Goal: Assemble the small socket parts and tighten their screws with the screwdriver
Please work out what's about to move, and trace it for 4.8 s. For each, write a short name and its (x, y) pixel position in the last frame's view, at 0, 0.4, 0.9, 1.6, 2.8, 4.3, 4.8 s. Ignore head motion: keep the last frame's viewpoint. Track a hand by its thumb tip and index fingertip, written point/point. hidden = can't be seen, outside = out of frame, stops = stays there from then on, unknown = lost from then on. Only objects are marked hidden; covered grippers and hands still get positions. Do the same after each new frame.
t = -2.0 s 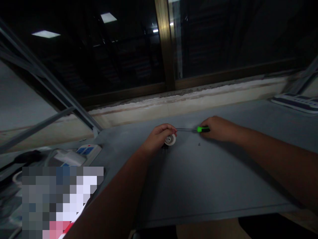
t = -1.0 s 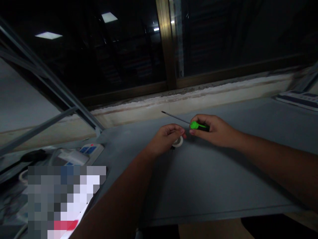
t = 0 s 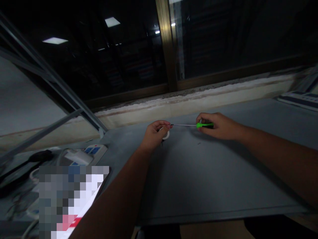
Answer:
green and black screwdriver: (200, 125) (199, 125) (198, 126) (196, 128) (193, 129) (193, 133) (193, 134)
black and white plug-in lamp socket: (165, 135) (164, 135) (165, 135) (162, 128) (164, 129) (165, 132) (166, 133)
left hand: (172, 126)/(170, 125) (171, 125)/(169, 124) (172, 126)/(170, 126) (169, 133)/(167, 123) (172, 134)/(169, 124) (176, 136)/(173, 128) (177, 138)/(173, 130)
right hand: (199, 130)/(199, 127) (198, 130)/(198, 127) (198, 130)/(197, 127) (198, 132)/(194, 128) (196, 132)/(191, 129) (195, 140)/(193, 132) (198, 140)/(198, 132)

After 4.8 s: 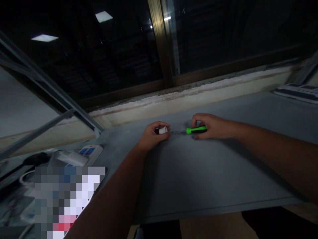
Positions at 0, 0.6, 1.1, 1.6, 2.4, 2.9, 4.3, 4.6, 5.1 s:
green and black screwdriver: (189, 131) (188, 127) (188, 125) (188, 125) (187, 124) (187, 122) (189, 124) (190, 125) (190, 130)
left hand: (173, 135)/(169, 128) (172, 135)/(168, 129) (171, 133)/(166, 128) (172, 134)/(168, 128) (170, 132)/(166, 128) (171, 131)/(166, 126) (172, 132)/(167, 125) (173, 133)/(170, 127) (172, 126)/(170, 127)
right hand: (194, 137)/(194, 129) (193, 131)/(193, 126) (193, 126)/(195, 123) (193, 119)/(195, 122) (191, 119)/(195, 120) (190, 113)/(194, 120) (190, 118)/(195, 126) (194, 131)/(195, 122) (190, 136)/(192, 129)

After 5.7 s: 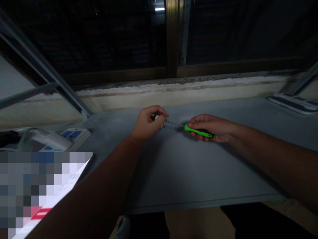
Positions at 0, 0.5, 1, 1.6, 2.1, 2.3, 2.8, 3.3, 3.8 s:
right hand: (186, 126)/(191, 131) (187, 130)/(190, 128) (184, 128)/(187, 132) (186, 132)/(193, 130) (182, 126)/(187, 138) (180, 127)/(185, 138) (186, 130)/(188, 130) (182, 132)/(188, 141) (187, 135)/(188, 131)

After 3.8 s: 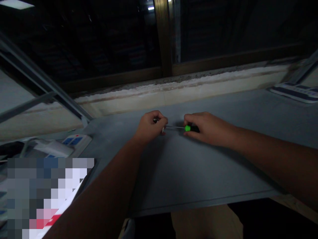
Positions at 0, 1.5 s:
green and black screwdriver: (188, 128) (199, 117)
right hand: (185, 134)/(186, 131) (195, 122)/(196, 121)

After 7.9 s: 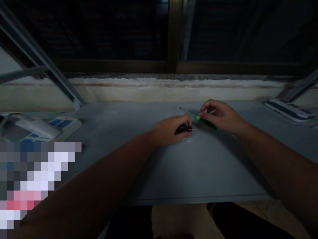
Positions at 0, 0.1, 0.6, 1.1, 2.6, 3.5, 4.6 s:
green and black screwdriver: (199, 119) (200, 118) (221, 99) (230, 98) (219, 103) (221, 108) (219, 106)
black and white plug-in lamp socket: (184, 129) (185, 129) (183, 128) (192, 134) (194, 136) stops
left hand: (191, 135)/(191, 128) (191, 136)/(190, 130) (189, 134)/(189, 124) (199, 142)/(204, 133) (201, 144)/(206, 137) stops
right hand: (198, 117)/(201, 114) (203, 122)/(203, 114) (228, 91)/(236, 85) (244, 84)/(276, 52) (234, 88)/(248, 55) (255, 84)/(254, 60) (221, 88)/(243, 67)

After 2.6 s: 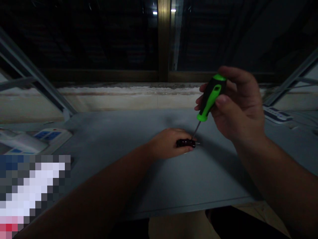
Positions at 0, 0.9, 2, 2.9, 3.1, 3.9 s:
green and black screwdriver: (204, 114) (202, 121) (201, 118) (214, 106) (215, 108) (206, 124)
black and white plug-in lamp socket: (186, 143) (186, 143) (186, 144) (186, 143) (184, 140) (165, 126)
left hand: (194, 151)/(198, 143) (193, 152)/(198, 145) (193, 152)/(197, 145) (193, 151)/(198, 144) (190, 143)/(196, 133) (167, 129)/(169, 122)
right hand: (215, 102)/(224, 74) (229, 101)/(226, 81) (204, 102)/(221, 85) (215, 97)/(244, 69) (214, 95)/(224, 82) (199, 114)/(199, 107)

